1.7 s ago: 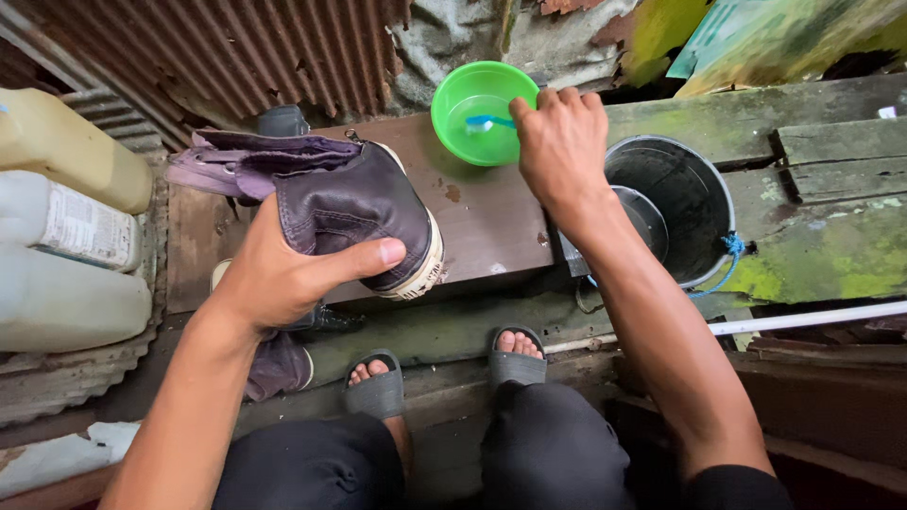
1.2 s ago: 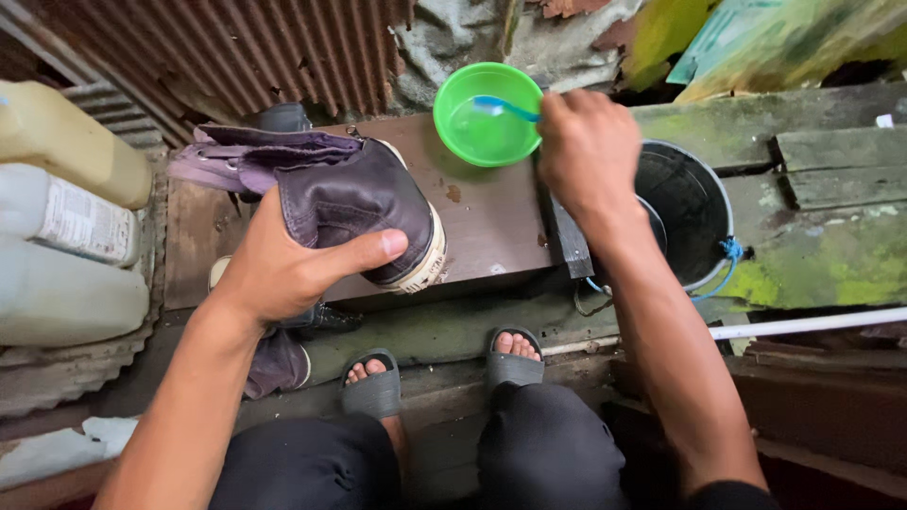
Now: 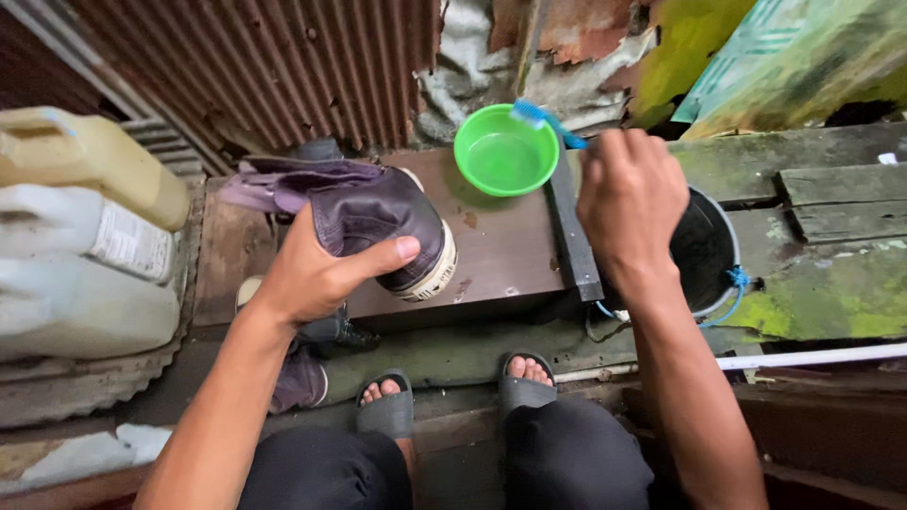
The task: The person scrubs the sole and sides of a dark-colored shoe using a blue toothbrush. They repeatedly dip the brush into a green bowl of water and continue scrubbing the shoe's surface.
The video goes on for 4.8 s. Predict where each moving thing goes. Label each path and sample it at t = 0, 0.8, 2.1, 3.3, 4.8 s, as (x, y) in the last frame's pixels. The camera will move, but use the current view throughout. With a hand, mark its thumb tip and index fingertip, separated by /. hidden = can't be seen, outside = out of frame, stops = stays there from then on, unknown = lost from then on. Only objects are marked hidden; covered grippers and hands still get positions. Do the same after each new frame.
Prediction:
dark purple high-top sneaker: (368, 217) (369, 209) (338, 234) (357, 267) (398, 238)
blue toothbrush: (564, 135) (601, 103) (540, 180) (699, 417) (526, 346)
left hand: (414, 245)/(413, 227) (418, 242)/(410, 218) (403, 256)/(391, 235) (417, 286)/(410, 281) (461, 269)/(458, 261)
right hand: (591, 158)/(595, 161) (609, 138)/(614, 144) (576, 187)/(578, 194) (702, 437)/(697, 420) (531, 368)/(526, 354)

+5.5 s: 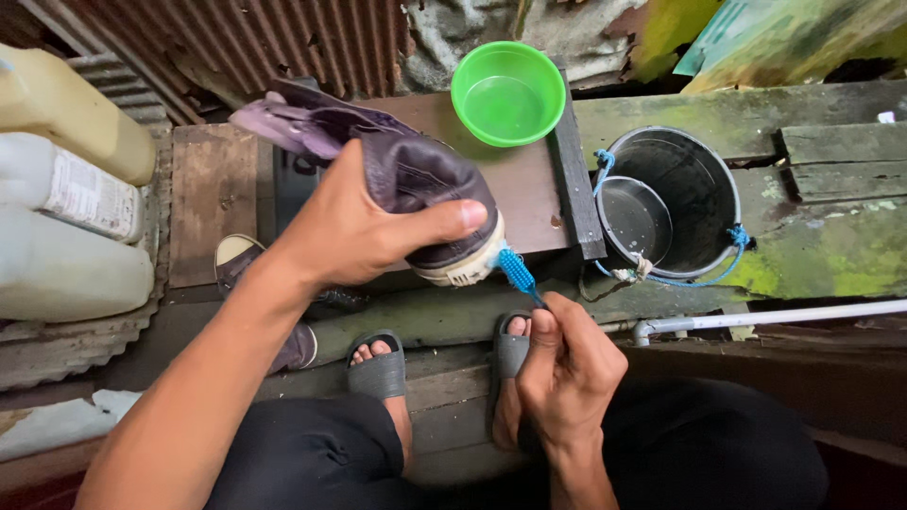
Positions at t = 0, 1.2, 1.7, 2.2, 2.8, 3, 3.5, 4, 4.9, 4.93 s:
dark purple high-top sneaker: (411, 177) (421, 175) (427, 169) (434, 172) (431, 173) (432, 176) (435, 171) stops
blue toothbrush: (534, 293) (518, 300) (526, 293) (530, 277) (509, 299) (511, 303) (505, 315) (510, 311) (508, 308) (517, 303)
left hand: (480, 213)/(473, 202) (488, 215)/(473, 205) (488, 216)/(484, 194) (480, 221)/(474, 197) (480, 225)/(473, 199) (490, 225)/(483, 206) (509, 225)/(496, 212) (509, 221)/(492, 216) stops
right hand: (534, 323)/(522, 318) (523, 322)/(515, 316) (529, 314)/(519, 315) (536, 303)/(518, 306) (531, 298)/(509, 310) (529, 308)/(513, 314) (533, 319)/(525, 319) (529, 318)/(520, 320) (534, 311)/(523, 315) (535, 310)/(524, 314)

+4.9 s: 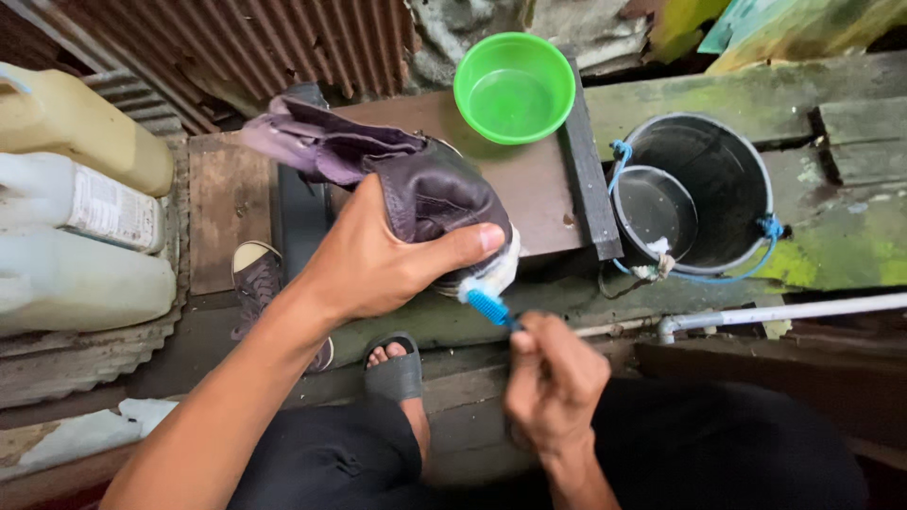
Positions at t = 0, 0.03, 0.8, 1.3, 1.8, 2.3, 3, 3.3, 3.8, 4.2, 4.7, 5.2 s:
dark purple high-top sneaker: (418, 187) (415, 185) (424, 197) (416, 192) (414, 191) (415, 193) (445, 226) (429, 390) (423, 476) (405, 383) (391, 393) (378, 291)
blue toothbrush: (510, 322) (520, 315) (549, 305) (546, 298) (535, 303) (541, 301) (554, 330) (592, 426) (551, 482) (507, 398) (558, 418) (518, 353)
left hand: (501, 232)/(484, 226) (501, 231)/(485, 226) (501, 229)/(489, 232) (487, 224)/(482, 213) (487, 225)/(480, 213) (492, 228)/(482, 216) (518, 259)/(514, 248) (518, 412)/(498, 356) (440, 464)/(433, 450) (423, 385)/(414, 367) (419, 425)/(422, 383) (425, 328)/(419, 306)
right hand: (537, 325)/(527, 327) (539, 324)/(529, 326) (546, 331)/(533, 330) (537, 325)/(527, 326) (532, 325)/(521, 330) (536, 322)/(523, 326) (558, 353)/(541, 345) (605, 459)/(573, 438) outside/(553, 508) (517, 427)/(509, 417) (552, 436)/(539, 412) (525, 378)/(508, 357)

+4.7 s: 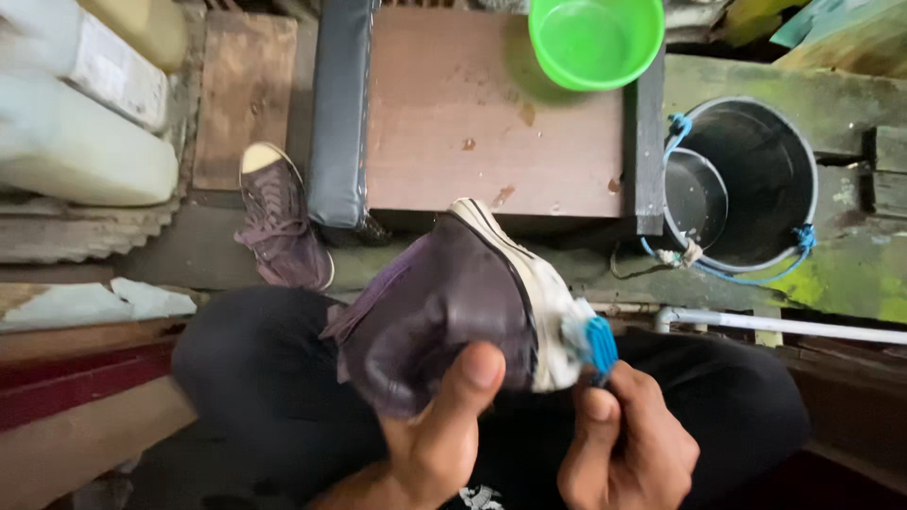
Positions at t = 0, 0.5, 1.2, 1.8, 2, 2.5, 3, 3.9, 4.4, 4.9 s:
dark purple high-top sneaker: (453, 312) (441, 204) (429, 186) (441, 188) (456, 191) (445, 187) (445, 187) (433, 180) (426, 181) (437, 186)
blue toothbrush: (602, 374) (574, 302) (553, 296) (559, 284) (573, 266) (562, 274) (559, 294) (546, 267) (533, 275) (556, 263)
left hand: (485, 349)/(483, 309) (488, 254)/(478, 232) (475, 237)/(449, 202) (489, 244)/(457, 225) (499, 248)/(450, 190) (488, 252)/(453, 207) (473, 251)/(438, 198) (444, 237)/(396, 183) (446, 240)/(402, 192) (480, 245)/(452, 222)
right hand: (597, 390)/(577, 365) (581, 328)/(558, 305) (560, 313)/(546, 299) (568, 299)/(554, 294) (580, 291)/(567, 290) (573, 295)/(560, 297) (565, 305)/(550, 309) (555, 283)/(538, 283) (538, 288)/(521, 287) (564, 282)/(548, 281)

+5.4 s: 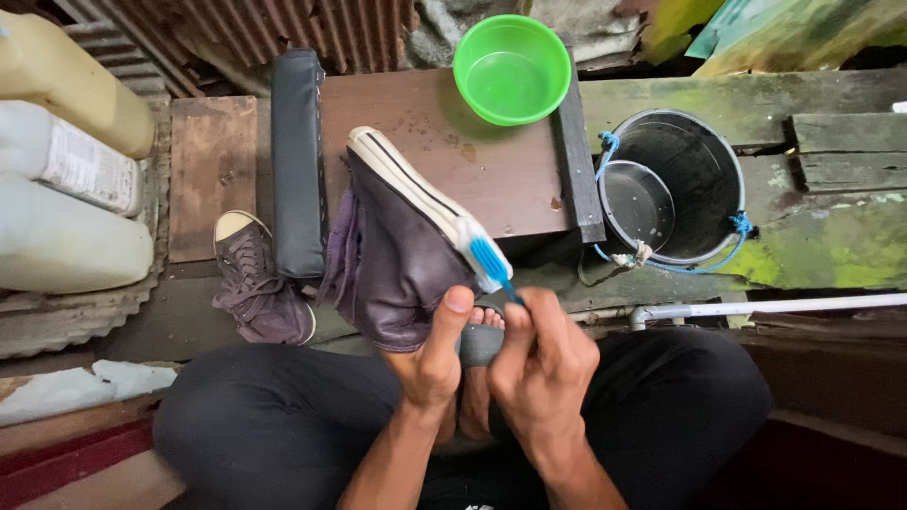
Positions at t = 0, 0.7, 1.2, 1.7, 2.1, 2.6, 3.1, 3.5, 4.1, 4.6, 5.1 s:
dark purple high-top sneaker: (400, 241) (417, 246) (423, 246) (422, 247) (423, 244) (421, 249) (417, 249) (423, 248) (433, 245) (432, 249) (405, 230)
blue toothbrush: (507, 286) (517, 304) (528, 301) (514, 310) (528, 318) (509, 300) (514, 310) (523, 311) (516, 298) (520, 296) (503, 302)
left hand: (465, 289)/(456, 290) (475, 294)/(438, 257) (474, 301)/(438, 269) (465, 295)/(418, 247) (465, 294)/(436, 277) (463, 297)/(451, 292) (456, 296)/(419, 271) (465, 298)/(444, 288) (475, 292)/(439, 261) (477, 296)/(467, 303) (436, 263)/(409, 253)
right hand: (524, 311)/(514, 320) (530, 317)/(519, 322) (537, 315)/(527, 324) (526, 320)/(508, 327) (530, 320)/(513, 324) (527, 311)/(511, 320) (533, 322)/(517, 324) (532, 318)/(515, 321) (531, 309)/(519, 315) (536, 311)/(519, 321) (513, 304)/(496, 310)

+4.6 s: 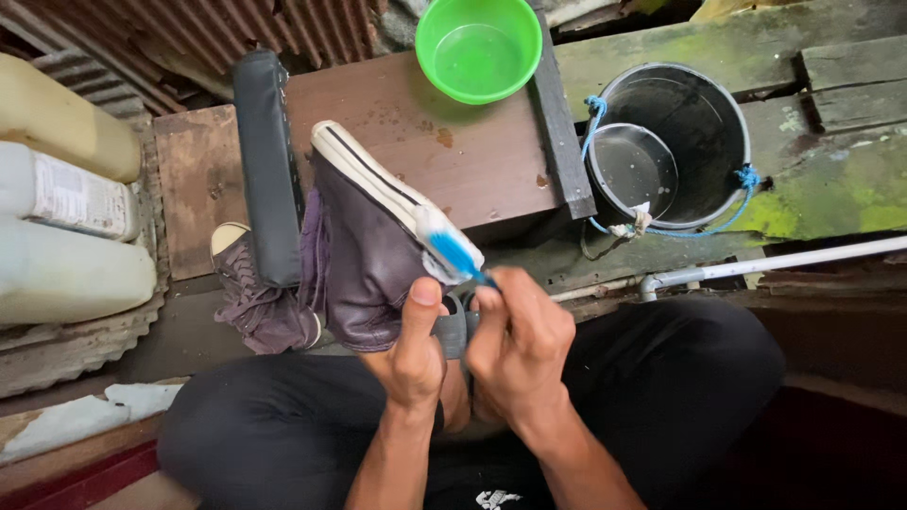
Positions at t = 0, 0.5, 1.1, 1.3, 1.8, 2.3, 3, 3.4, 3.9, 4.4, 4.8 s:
dark purple high-top sneaker: (380, 238) (341, 222) (333, 231) (335, 229) (351, 225) (356, 227) (374, 237) (370, 233) (365, 233) (350, 225) (344, 226)
blue toothbrush: (479, 276) (463, 284) (440, 268) (453, 279) (456, 264) (478, 274) (478, 270) (478, 284) (480, 290) (448, 265) (451, 274)
left hand: (432, 282)/(425, 289) (376, 253)/(350, 245) (363, 267)/(312, 232) (368, 272)/(313, 236) (389, 259)/(364, 258) (411, 275)/(395, 271) (438, 288)/(420, 274) (432, 282)/(396, 250) (419, 283)/(415, 298) (395, 268)/(366, 244) (389, 268)/(370, 256)
right hand: (495, 291)/(482, 303) (471, 286)/(459, 294) (448, 276)/(440, 282) (452, 286)/(441, 288) (461, 276)/(453, 284) (474, 281)/(471, 293) (501, 292)/(494, 312) (490, 296)/(484, 319) (484, 294)/(477, 311) (462, 277)/(452, 288) (461, 279)/(453, 292)

